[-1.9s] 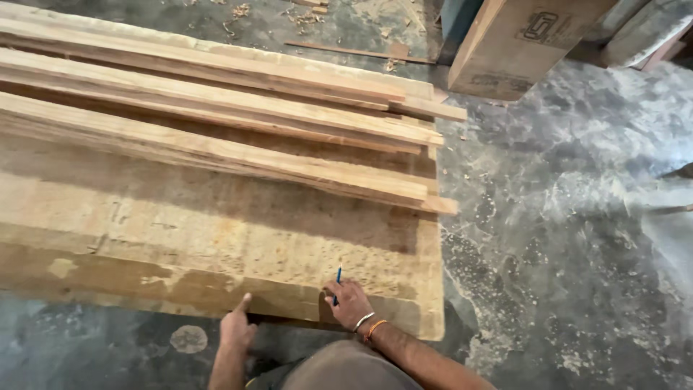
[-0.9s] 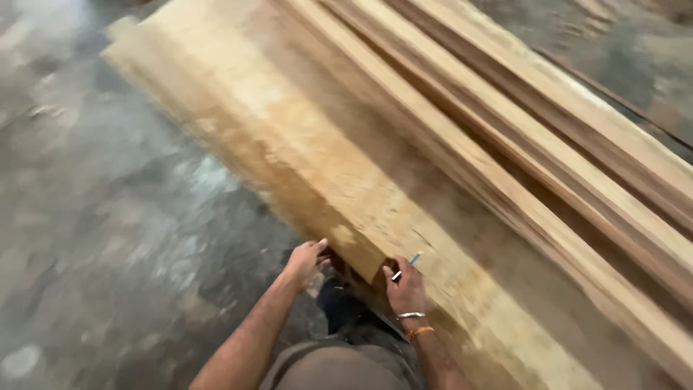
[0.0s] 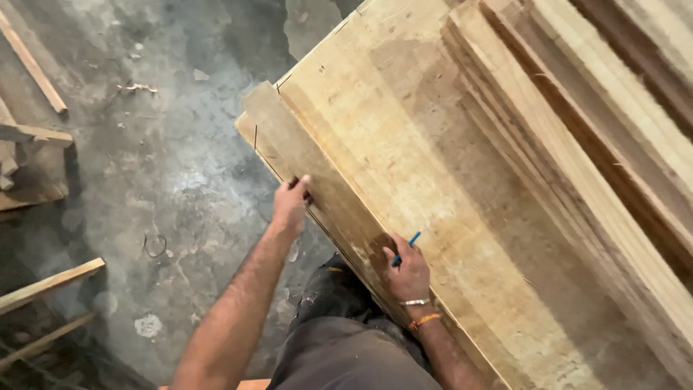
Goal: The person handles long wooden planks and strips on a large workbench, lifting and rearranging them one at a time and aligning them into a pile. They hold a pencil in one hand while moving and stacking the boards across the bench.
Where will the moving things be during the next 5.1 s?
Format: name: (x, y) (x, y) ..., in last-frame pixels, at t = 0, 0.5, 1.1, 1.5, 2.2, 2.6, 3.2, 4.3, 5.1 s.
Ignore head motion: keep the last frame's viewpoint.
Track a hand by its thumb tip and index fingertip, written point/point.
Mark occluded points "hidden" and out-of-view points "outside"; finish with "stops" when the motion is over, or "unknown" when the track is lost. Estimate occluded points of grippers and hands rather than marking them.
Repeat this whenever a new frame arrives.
blue pencil: (407, 248) (379, 237) (384, 237) (383, 235) (363, 175) (319, 162) (312, 139) (306, 132) (328, 144)
flat dark brown board: (363, 238) (344, 232) (345, 229) (349, 227) (344, 227) (344, 225) (339, 219) (401, 314) (401, 314)
left hand: (306, 176)/(308, 174) (294, 178)/(299, 179) (301, 174)/(305, 179) (302, 148)/(307, 136) (295, 143)/(293, 131) (291, 137)/(292, 131) (292, 136)/(296, 133) (291, 135)/(298, 132) (344, 202)/(313, 156)
right hand: (385, 250)/(392, 235) (342, 257)/(366, 218) (347, 255)/(370, 217) (347, 254)/(369, 214) (348, 156)/(344, 154) (295, 190)/(312, 147) (298, 161)/(300, 131) (314, 140)/(309, 133) (334, 152)/(330, 142)

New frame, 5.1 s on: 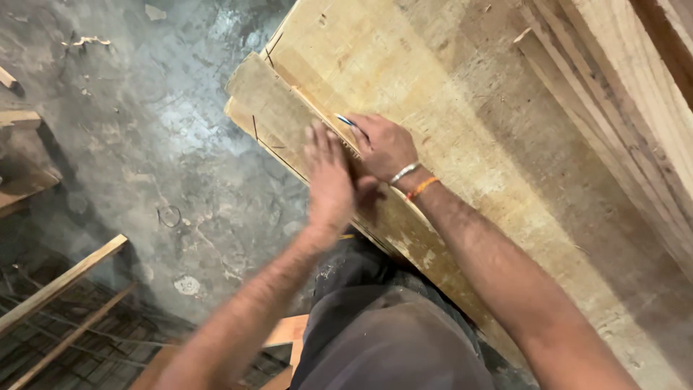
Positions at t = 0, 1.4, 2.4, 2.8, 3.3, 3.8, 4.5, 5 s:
blue pencil: (344, 120) hidden hidden hidden hidden (324, 93) hidden hidden
left hand: (370, 182)/(326, 134) (416, 221)/(370, 169) (411, 222)/(360, 168) (446, 239)/(399, 195) (459, 255)/(411, 210) (465, 260)/(417, 217) (448, 246)/(401, 200) (475, 272)/(439, 230)
right hand: (354, 130)/(346, 116) (516, 300)/(506, 292) (437, 238)/(428, 230) (576, 361)/(552, 338) (458, 224)/(451, 224) (320, 90)/(321, 93) (517, 309)/(499, 293) (520, 301)/(516, 278)

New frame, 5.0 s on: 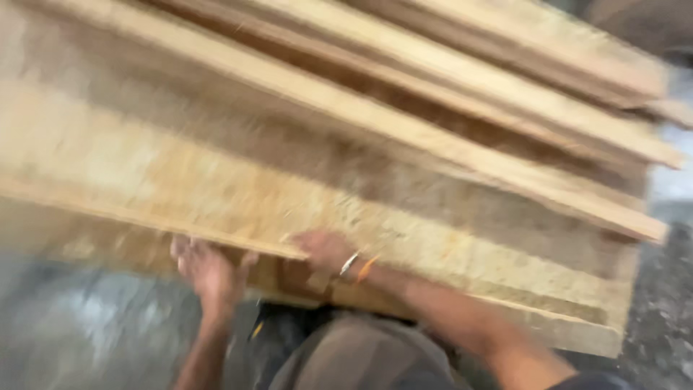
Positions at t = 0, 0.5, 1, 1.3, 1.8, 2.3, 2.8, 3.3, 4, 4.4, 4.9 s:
blue pencil: hidden hidden hidden hidden hidden (358, 257) (269, 247) hidden hidden (275, 254) (510, 311)
left hand: (257, 256)/(191, 236) (288, 253)/(267, 237) (287, 237)/(259, 223) (282, 234)/(240, 215) (344, 274)/(305, 257) (359, 279)/(310, 264) (366, 282)/(314, 269) (363, 286)/(313, 268) (365, 287)/(317, 270) (367, 287)/(315, 272) (361, 288)/(309, 272)
right hand: (301, 255)/(289, 238) (296, 257)/(287, 238) (318, 252)/(309, 242) (349, 262)/(337, 253) (351, 271)/(338, 261) (363, 263)/(356, 256) (275, 250)/(266, 247) (432, 288)/(409, 283) (356, 273)/(358, 271) (295, 258)/(286, 253) (532, 319)/(522, 313)

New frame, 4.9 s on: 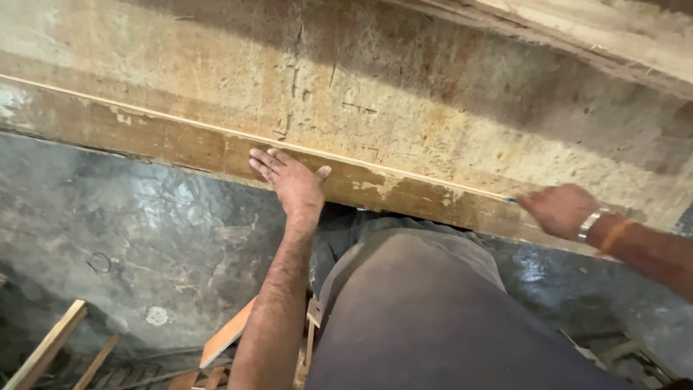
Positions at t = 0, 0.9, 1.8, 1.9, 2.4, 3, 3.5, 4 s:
blue pencil: (511, 200) hidden (482, 158) (482, 154) (477, 156) hidden hidden (499, 192)
left hand: (330, 169)/(269, 149) (332, 168)/(277, 148) (325, 159)/(260, 142) (352, 163)/(288, 147) (461, 192)/(403, 171) (456, 194)/(400, 175) stops
right hand: (535, 211)/(527, 204) (228, 126)/(226, 126) (492, 174)/(487, 156) (490, 174)/(487, 154) (485, 169)/(484, 151) (459, 188)/(447, 180) (636, 215)/(626, 216) (521, 200)/(498, 192)

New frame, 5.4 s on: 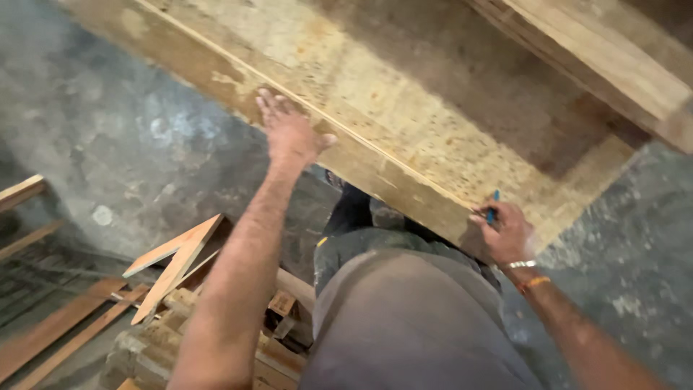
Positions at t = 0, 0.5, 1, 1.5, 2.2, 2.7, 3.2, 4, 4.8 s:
blue pencil: (493, 208) (493, 202) (511, 200) (495, 208) (543, 205) (466, 168) (522, 202) (652, 110) (674, 26)
flat dark brown board: (276, 114) (276, 114) (276, 114) (283, 115) (307, 24) outside stops
long light wooden plank: (287, 93) (287, 93) (287, 93) (287, 93) (287, 93) (232, 77) (210, 60) outside outside
left hand: (335, 137)/(285, 95) (340, 135)/(280, 92) (342, 132)/(281, 88) (328, 138)/(286, 140) (361, 66)/(365, 65) (346, 116)/(343, 113) (320, 103)/(342, 103) outside (458, 50)/(469, 69)
right hand: (471, 218)/(483, 210) (481, 208)/(487, 204) (496, 181)/(492, 178) (457, 245)/(474, 200) (495, 230)/(524, 184) (438, 204)/(449, 170) (476, 208)/(497, 178) (572, 142)/(616, 101) (610, 82)/(644, 20)

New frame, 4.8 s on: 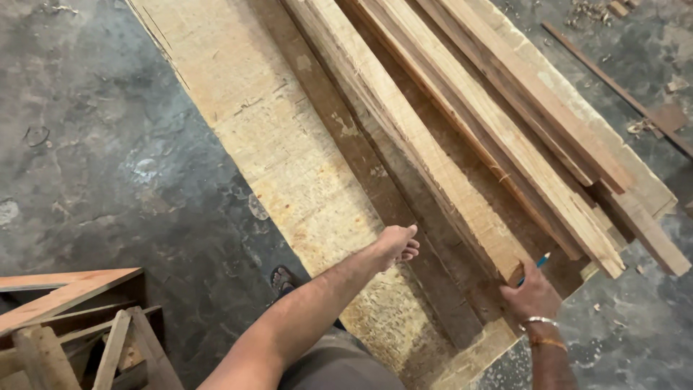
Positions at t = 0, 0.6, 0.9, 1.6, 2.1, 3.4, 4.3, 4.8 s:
blue pencil: (537, 265) (530, 251) (532, 248) (456, 284) (404, 310) outside (546, 273) (549, 255)
long light wooden plank: (403, 121) (425, 147) (426, 142) (412, 129) (412, 129) (412, 129) (412, 129) (433, 147)
left hand: (418, 222)/(421, 237) (424, 247)/(425, 259) (431, 248)/(431, 261) (410, 257)/(412, 262) (397, 300)/(398, 303) outside (509, 237)/(463, 238) (504, 240)/(468, 239)
right hand: (503, 285)/(523, 255) (495, 276)/(517, 254) (497, 273)/(519, 254) (447, 278)/(436, 269) (421, 302)/(403, 305) outside (544, 296)/(532, 287) (547, 277)/(535, 270)

